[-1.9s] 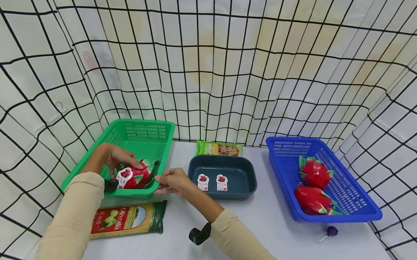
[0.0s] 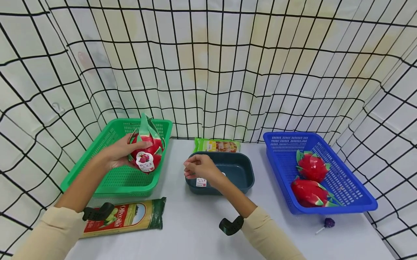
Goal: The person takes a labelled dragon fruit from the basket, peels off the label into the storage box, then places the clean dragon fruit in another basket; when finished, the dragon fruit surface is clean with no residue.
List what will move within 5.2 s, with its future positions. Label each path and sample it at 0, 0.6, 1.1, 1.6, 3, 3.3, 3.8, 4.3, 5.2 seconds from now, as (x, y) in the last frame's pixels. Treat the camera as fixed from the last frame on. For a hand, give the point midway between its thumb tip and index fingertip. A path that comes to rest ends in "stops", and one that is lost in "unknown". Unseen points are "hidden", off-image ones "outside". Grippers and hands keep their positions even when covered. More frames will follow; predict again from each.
red dragon fruit with green leaves: (147, 150) (180, 181) (199, 216) (208, 212) stops
white fruit label sticker: (145, 161) (180, 195) (203, 229) (214, 216) (218, 219) (218, 219) (219, 221) (218, 222) (219, 225)
left hand: (138, 137) (169, 167) (184, 202) (194, 199) (191, 198) (191, 198) (191, 199) (193, 200) (195, 202)
right hand: (177, 164) (196, 169) (212, 180) (209, 199) (209, 208) (208, 209) (208, 211) (209, 211) (209, 216)

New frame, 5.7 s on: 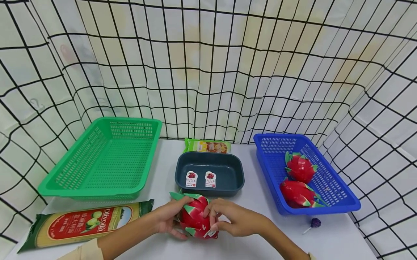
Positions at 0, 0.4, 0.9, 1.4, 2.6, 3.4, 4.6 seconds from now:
white fruit label sticker: (212, 231) (217, 236) (221, 179) (224, 176) (225, 178) (226, 179) (227, 182)
right hand: (205, 226) (206, 218) (216, 171) (218, 168) (220, 170) (218, 166) (213, 177)

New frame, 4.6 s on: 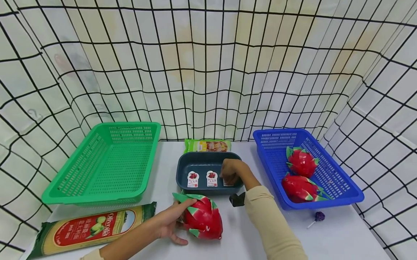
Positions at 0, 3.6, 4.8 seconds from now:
red dragon fruit with green leaves: (203, 217) (234, 185) (279, 153)
left hand: (182, 202) (218, 166) (264, 136)
right hand: (214, 176) (333, 169) (333, 169)

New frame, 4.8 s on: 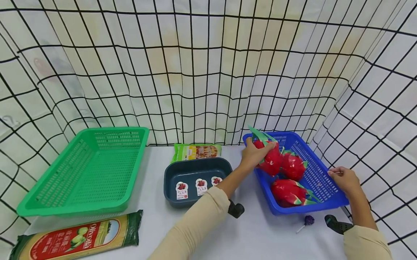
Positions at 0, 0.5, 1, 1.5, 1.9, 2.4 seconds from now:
red dragon fruit with green leaves: (268, 157) (273, 157) (275, 164) stops
left hand: (253, 140) (262, 139) (263, 141) (259, 148) (258, 152) (260, 152)

